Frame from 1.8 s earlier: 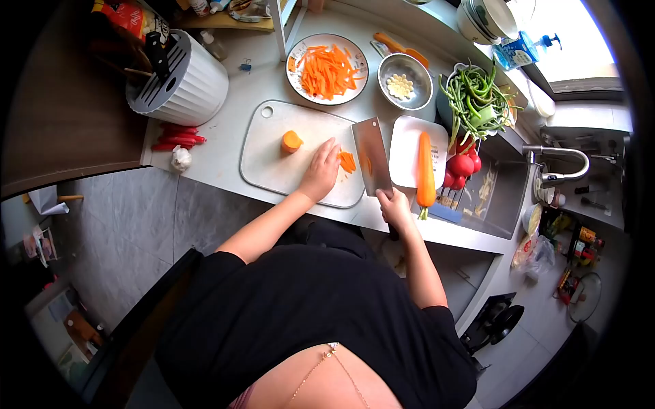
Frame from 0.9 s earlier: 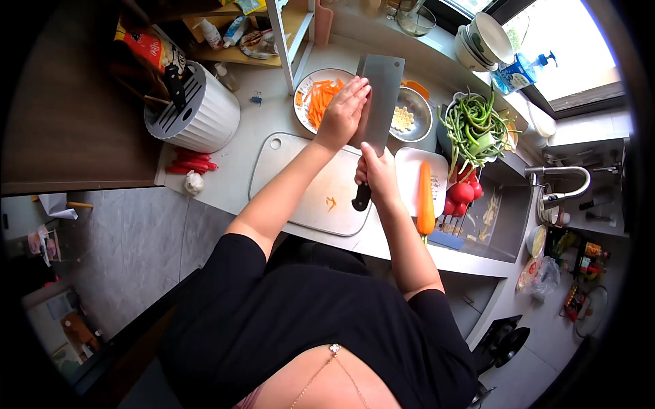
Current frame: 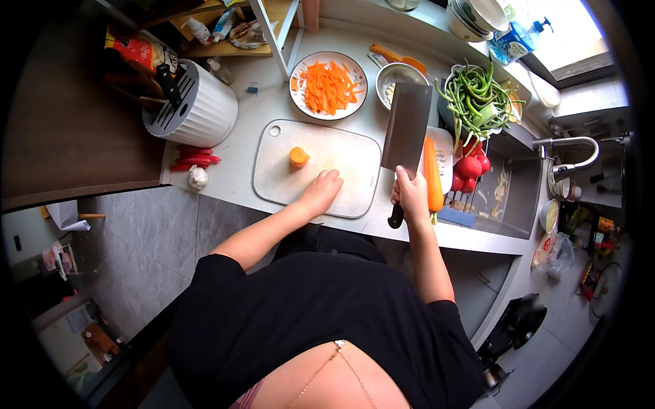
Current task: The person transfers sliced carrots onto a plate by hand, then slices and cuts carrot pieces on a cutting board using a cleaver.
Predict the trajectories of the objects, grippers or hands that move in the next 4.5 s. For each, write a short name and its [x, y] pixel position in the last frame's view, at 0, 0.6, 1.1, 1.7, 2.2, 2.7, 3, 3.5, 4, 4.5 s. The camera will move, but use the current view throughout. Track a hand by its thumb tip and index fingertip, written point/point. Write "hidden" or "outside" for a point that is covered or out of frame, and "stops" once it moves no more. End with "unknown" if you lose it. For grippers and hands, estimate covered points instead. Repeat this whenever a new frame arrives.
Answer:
steel cleaver with black handle: [405, 131] [405, 141] [401, 144] [386, 155] [339, 168] [330, 170] [330, 174] [324, 160] [333, 168] [323, 169]
thick peeled carrot chunk: [298, 157] [300, 157] [301, 157] [329, 178] [334, 182] stops
left hand: [337, 190]/[338, 186] [342, 105]/[347, 99] [298, 143]/[288, 141] [331, 191]/[331, 172] [331, 177]/[321, 166] [331, 180]/[321, 166] [334, 176]/[327, 169] [330, 180]/[320, 165] [330, 180]/[319, 167] [334, 185]/[324, 165]
right hand: [398, 167]/[399, 174] [398, 175]/[398, 183] [396, 180]/[393, 184] [387, 193]/[385, 195] [358, 204]/[363, 209] [352, 206]/[357, 207] [353, 210]/[358, 211] [345, 197]/[350, 197] [354, 201]/[360, 205] [349, 206]/[353, 205]

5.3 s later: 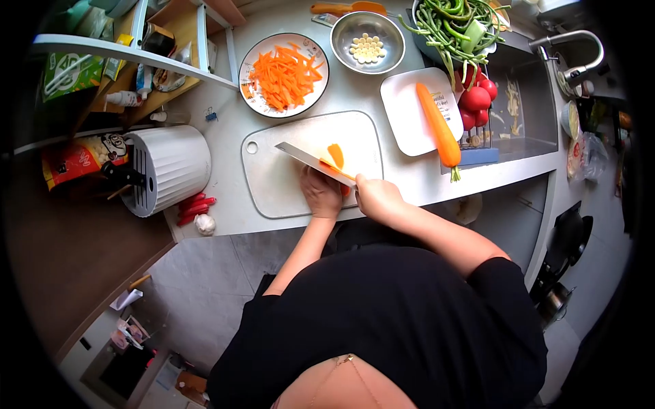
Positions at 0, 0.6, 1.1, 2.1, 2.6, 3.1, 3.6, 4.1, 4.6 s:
steel cleaver with black handle: [317, 165] [326, 157] [320, 171] [316, 167] [313, 163] [320, 162] [356, 142] [337, 148] [329, 147]
thick peeled carrot chunk: [337, 182] [333, 176] [335, 182] [336, 184] [336, 183] [340, 183] [299, 169] [293, 181] [293, 181]
left hand: [333, 171]/[317, 161] [330, 173]/[316, 167] [334, 174]/[315, 164] [337, 176]/[317, 162] [334, 172]/[315, 164] [332, 172]/[312, 166] [301, 171]/[286, 158] [335, 176]/[333, 162] [336, 177]/[334, 162]
right hand: [362, 193]/[364, 189] [367, 190]/[371, 187] [363, 198]/[369, 196] [362, 197]/[363, 191] [355, 191]/[356, 186] [353, 187]/[356, 184] [381, 173]/[387, 174] [368, 174]/[377, 175] [360, 172]/[369, 174]

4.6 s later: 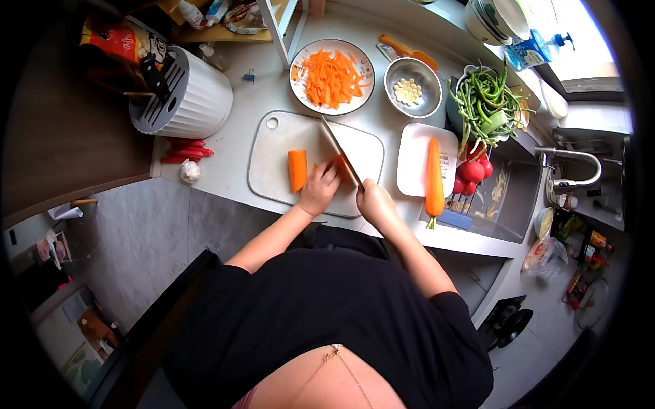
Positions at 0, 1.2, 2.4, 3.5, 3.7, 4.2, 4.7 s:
steel cleaver with black handle: [343, 154] [331, 152] [331, 161] [338, 152] [334, 158] [327, 150] [336, 152]
right hand: [359, 187]/[366, 192] [352, 181]/[359, 182] [360, 196]/[364, 195] [359, 189]/[363, 192] [358, 194]/[363, 195] [349, 183]/[353, 184] [358, 187]/[363, 190]

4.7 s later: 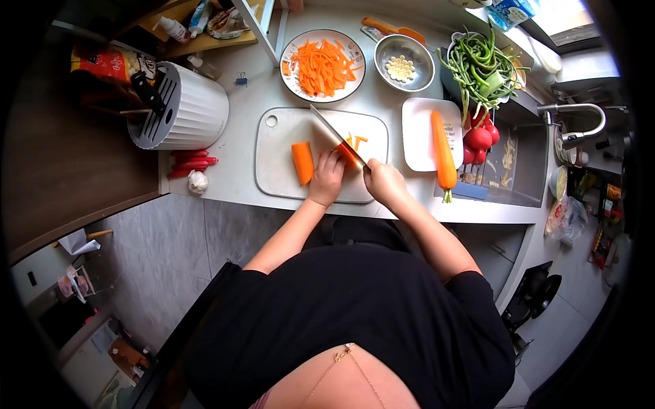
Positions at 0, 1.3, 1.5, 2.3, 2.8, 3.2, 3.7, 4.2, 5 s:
right hand: [366, 169]/[372, 172] [360, 165]/[366, 165] [364, 165]/[371, 166] [361, 168]/[368, 171] [361, 175]/[367, 176] [362, 175]/[369, 178] [353, 165]/[359, 167] [356, 171]/[360, 170] [354, 173]/[361, 176]

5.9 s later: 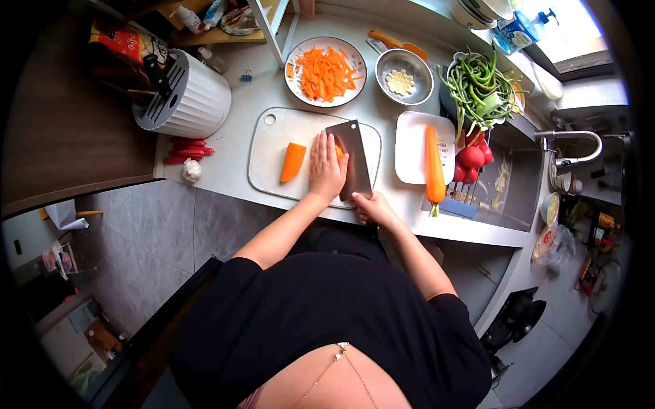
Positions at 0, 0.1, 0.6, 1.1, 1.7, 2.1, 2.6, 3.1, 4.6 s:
steel cleaver with black handle: [351, 161] [346, 161] [367, 77] [389, 77] [387, 129] [390, 138] [375, 156] [347, 164] [344, 161]
thick peeled carrot chunk: [293, 162] [293, 162] [293, 162] [293, 162] [296, 157] [348, 160] [349, 170] [347, 169] [343, 164]
left hand: [345, 156]/[330, 135] [345, 155]/[332, 135] [347, 61]/[349, 43] [305, 53]/[305, 44] [305, 165]/[287, 143] [340, 167]/[353, 154] [341, 189]/[347, 179] [348, 182]/[349, 172] [345, 180]/[350, 173]
right hand: [354, 194]/[356, 205] [346, 195]/[349, 206] [358, 118]/[364, 130] [383, 115]/[382, 124] [383, 168]/[382, 173] [387, 177]/[385, 180] [385, 193]/[387, 195] [373, 201]/[379, 202] [368, 198]/[373, 196]

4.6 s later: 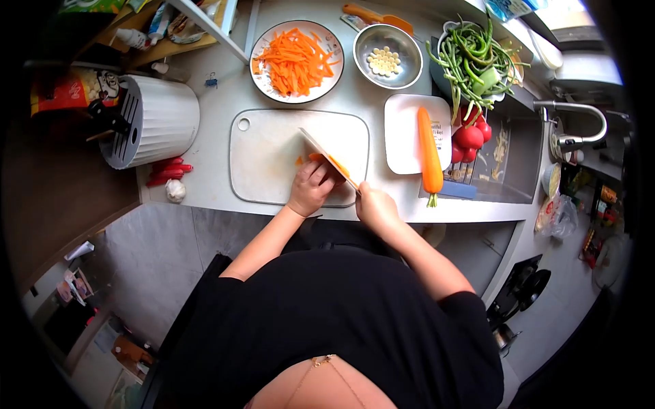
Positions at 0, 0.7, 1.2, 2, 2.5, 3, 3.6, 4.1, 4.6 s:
steel cleaver with black handle: [330, 160] [337, 155] [365, 142] [321, 167] [318, 167] [316, 165] [321, 163] [362, 139] [342, 152]
thick peeled carrot chunk: [327, 168] [329, 169] [329, 171] [324, 181] [324, 180] [324, 181] [326, 183] [323, 181] [286, 153]
left hand: [333, 182]/[337, 174] [334, 184]/[334, 175] [333, 182]/[326, 167] [320, 187]/[319, 175] [321, 187]/[324, 174] [321, 187]/[323, 177] [318, 185]/[323, 177] [320, 192]/[328, 182] [310, 180]/[315, 167]
right hand: [360, 198]/[365, 194] [364, 193]/[371, 196] [382, 186]/[388, 190] [351, 205]/[358, 207] [350, 205]/[355, 204] [349, 205]/[352, 202] [351, 198]/[353, 195] [378, 177]/[384, 181] [362, 189]/[367, 191]

